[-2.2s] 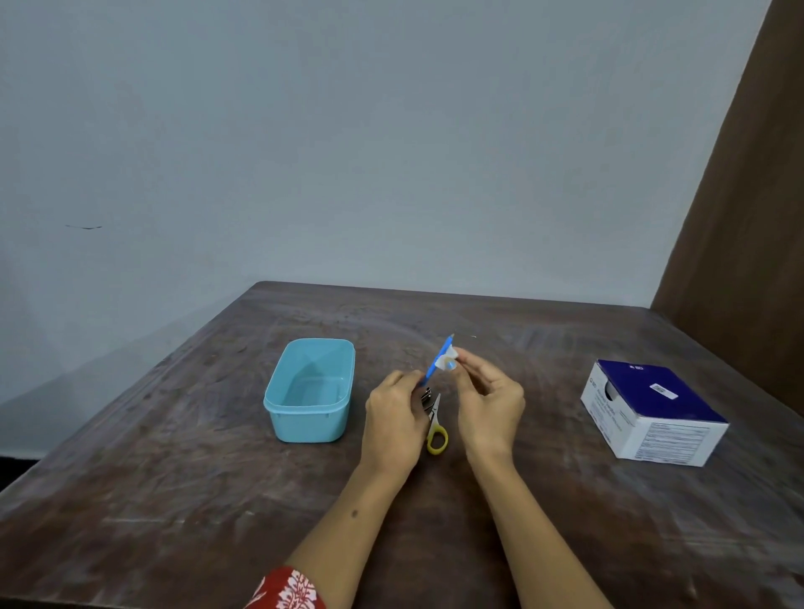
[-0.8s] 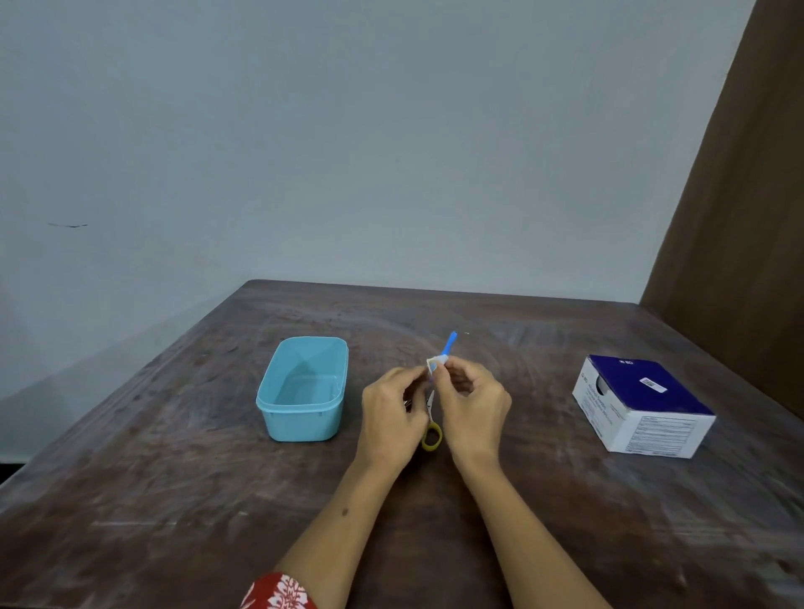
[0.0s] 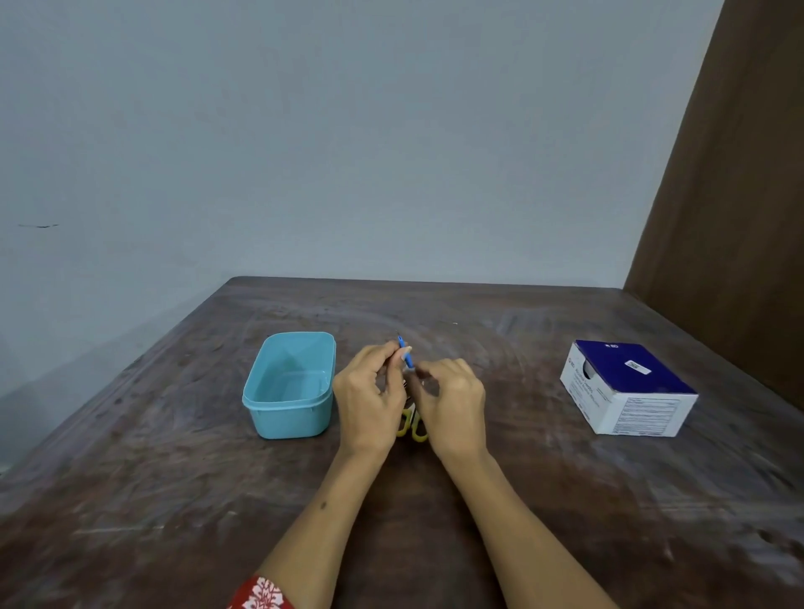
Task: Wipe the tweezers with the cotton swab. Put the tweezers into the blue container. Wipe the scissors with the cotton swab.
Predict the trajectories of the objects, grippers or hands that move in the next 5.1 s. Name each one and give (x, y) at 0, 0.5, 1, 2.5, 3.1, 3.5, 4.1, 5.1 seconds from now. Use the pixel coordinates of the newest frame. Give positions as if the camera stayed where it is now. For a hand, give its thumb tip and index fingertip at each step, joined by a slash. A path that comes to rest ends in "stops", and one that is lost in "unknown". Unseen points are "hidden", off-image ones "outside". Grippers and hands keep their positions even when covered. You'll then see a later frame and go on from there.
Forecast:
blue tweezers: (408, 359) (407, 359) (410, 354) hidden (316, 395) stops
white cotton swab pad: hidden hidden hidden (421, 370) (427, 367) (470, 355) (461, 359) (447, 362)
yellow-handled scissors: (413, 413) (413, 413) (413, 413) (413, 413) (413, 413) (413, 413) (412, 397) (433, 362)
left hand: (398, 351)/(401, 341) (397, 350)/(400, 339) (410, 354)/(410, 344) (305, 377)/(290, 374) (299, 353)/(268, 371) (419, 396)/(410, 401) (407, 402)/(399, 407) (421, 378)/(420, 375)
right hand: (407, 378)/(411, 376) (409, 378)/(410, 374) (410, 375)/(413, 374) (420, 371)/(421, 366) (429, 364)/(429, 357) (474, 362)/(475, 345) (466, 362)/(471, 351) (444, 362)/(469, 344)

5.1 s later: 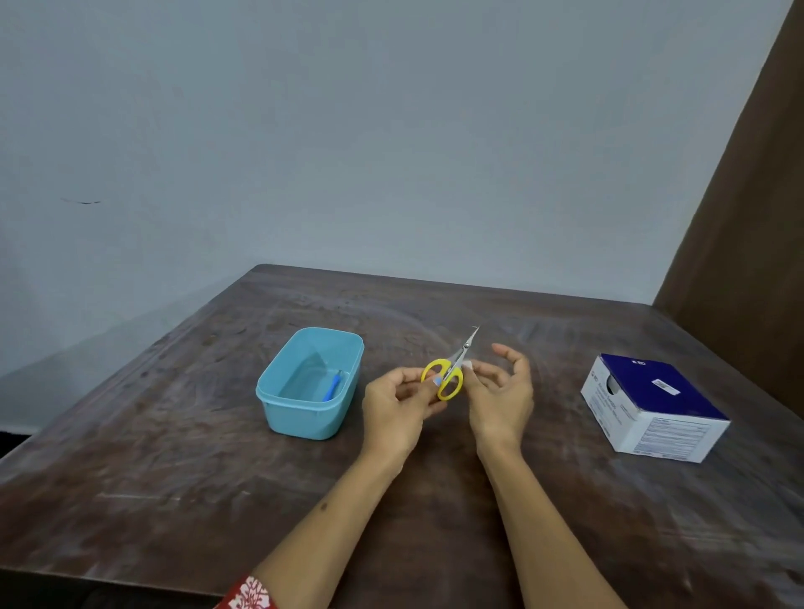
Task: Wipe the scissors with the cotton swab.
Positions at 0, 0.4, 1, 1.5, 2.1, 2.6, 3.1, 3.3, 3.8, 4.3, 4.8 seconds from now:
white cotton swab pad: (466, 364) (461, 365) (442, 355) (432, 357) (448, 348) (448, 349) (448, 351) (457, 348) (435, 362) (441, 367) (444, 362)
yellow-handled scissors: (454, 363) (448, 368) (439, 368) (433, 367) (446, 377) (444, 378) (445, 378) (449, 380) (428, 362) (428, 356) (435, 352)
left hand: (440, 378)/(438, 375) (444, 393)/(441, 376) (436, 396)/(442, 383) (438, 393)/(442, 378) (445, 406)/(455, 393) (445, 405)/(451, 392) (445, 407)/(451, 392) (447, 406)/(453, 392) (424, 381)/(432, 366) (417, 374)/(426, 356) (424, 370)/(435, 357)
right hand: (463, 364)/(491, 348) (462, 363)/(486, 345) (447, 357)/(482, 318) (443, 370)/(463, 341) (455, 354)/(453, 351) (453, 358)/(452, 354) (455, 357)/(454, 352) (462, 353)/(460, 350) (440, 373)/(438, 360) (447, 375)/(442, 359) (454, 372)/(446, 356)

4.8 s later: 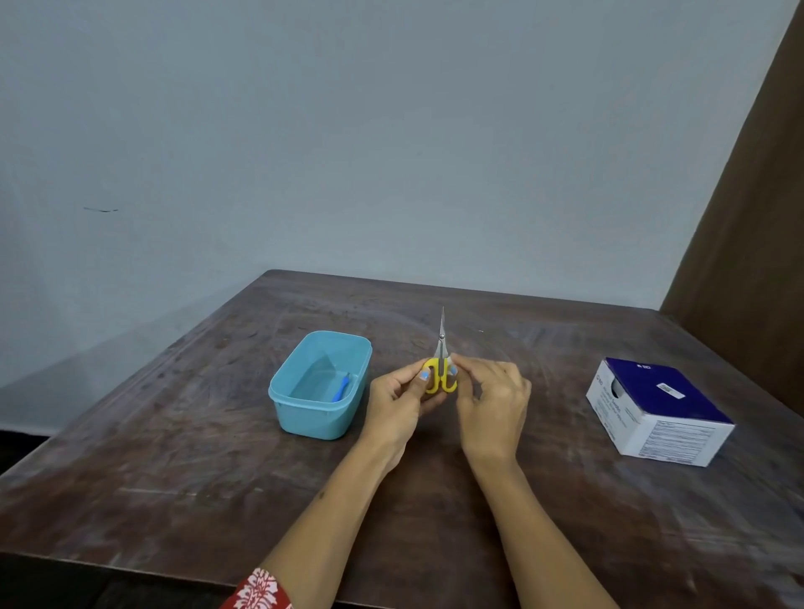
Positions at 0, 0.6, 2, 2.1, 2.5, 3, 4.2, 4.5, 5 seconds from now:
white cotton swab pad: (450, 364) (443, 373) (421, 377) (424, 377) (430, 376) (437, 365) (427, 384) (442, 368) (438, 362)
right hand: (459, 375)/(452, 359) (446, 373)/(445, 365) (427, 381)/(426, 382) (429, 380)/(430, 383) (434, 379)/(436, 379) (440, 377)/(442, 372) (426, 384)/(427, 379) (444, 375)/(443, 368) (445, 368)/(444, 363)

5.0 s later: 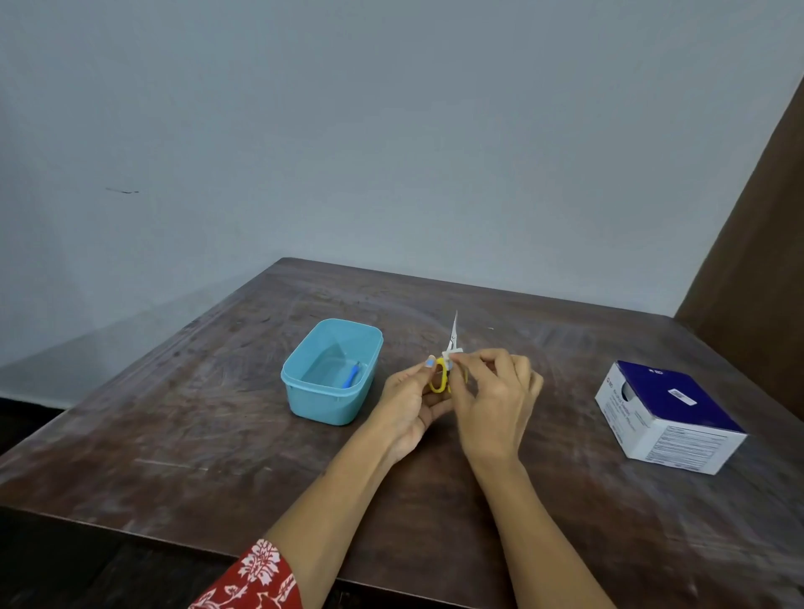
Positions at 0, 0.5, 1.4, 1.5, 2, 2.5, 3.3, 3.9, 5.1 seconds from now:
white cotton swab pad: (448, 355) (447, 363) (461, 355) (465, 350) (462, 353) (475, 347) (455, 361) (459, 358) (463, 363)
yellow-handled scissors: (450, 355) (453, 358) (459, 368) (466, 373) (461, 376) (467, 382) (452, 366) (446, 361) (453, 353)
left hand: (437, 359)/(460, 359) (439, 365)/(463, 364) (451, 376)/(467, 363) (459, 385)/(472, 370) (450, 389)/(461, 365) (446, 391)/(466, 367) (434, 375)/(449, 353) (425, 370)/(437, 346) (441, 366)/(440, 345)
right hand: (455, 361)/(454, 357) (454, 366)/(452, 363) (465, 362)/(463, 352) (476, 357)/(469, 343) (469, 360)/(469, 344) (481, 352)/(485, 340) (464, 371)/(459, 358) (466, 362)/(460, 360) (471, 371)/(466, 353)

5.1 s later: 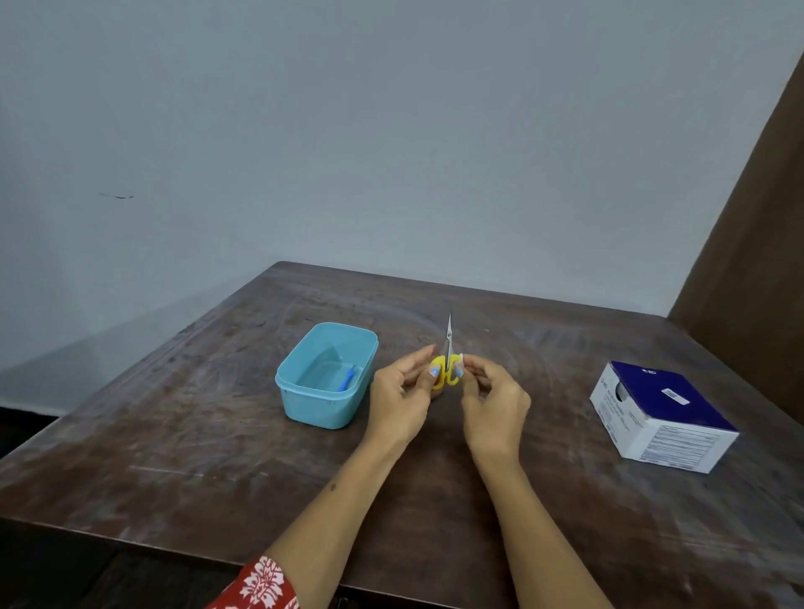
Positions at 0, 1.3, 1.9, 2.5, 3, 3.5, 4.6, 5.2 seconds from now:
white cotton swab pad: (459, 365) (435, 377) (447, 362) (428, 383) (437, 376) (438, 377) (459, 371) (458, 370)
left hand: (436, 369)/(435, 348) (432, 371)/(440, 356) (441, 373)/(447, 360) (428, 369)/(435, 359) (429, 372)/(439, 363) (427, 374)/(436, 364) (434, 374)/(443, 364) (430, 370)/(441, 359)
right hand: (467, 373)/(461, 355) (439, 383)/(437, 372) (450, 374)/(449, 361) (430, 390)/(428, 384) (437, 384)/(440, 378) (439, 385)/(440, 380) (465, 383)/(460, 372) (467, 375)/(459, 361)

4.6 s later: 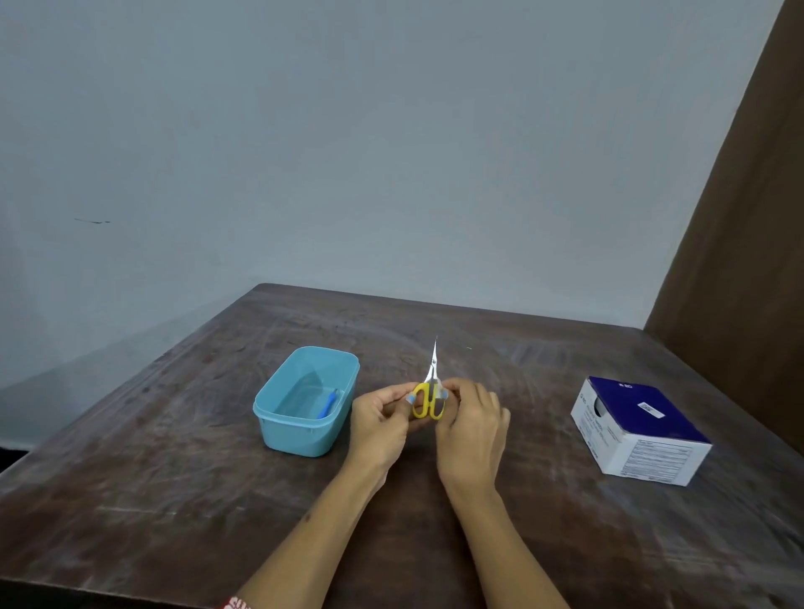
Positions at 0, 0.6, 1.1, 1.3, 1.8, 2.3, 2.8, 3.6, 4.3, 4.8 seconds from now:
white cotton swab pad: (441, 392) (439, 391) (432, 393) (435, 390) (411, 395) (417, 392) (433, 382) (448, 376) (439, 385) (457, 378)
yellow-handled scissors: (431, 382) (429, 378) (422, 373) (425, 372) (422, 372) (426, 375) (436, 383) (445, 392) (436, 389) (451, 399)
left hand: (416, 396)/(425, 385) (412, 392)/(422, 380) (404, 387)/(415, 375) (407, 387)/(416, 373) (403, 389)/(419, 374) (408, 393)/(421, 377) (417, 400)/(429, 386) (430, 409)/(443, 398) (414, 405)/(428, 391) (428, 414)/(441, 402)
right hand: (447, 404)/(442, 393) (449, 396)/(440, 382) (439, 399)/(436, 383) (442, 395)/(439, 379) (413, 403)/(414, 393) (421, 399)/(422, 389) (436, 394)/(434, 384) (453, 386)/(449, 371) (451, 392)/(442, 380) (467, 384)/(460, 373)

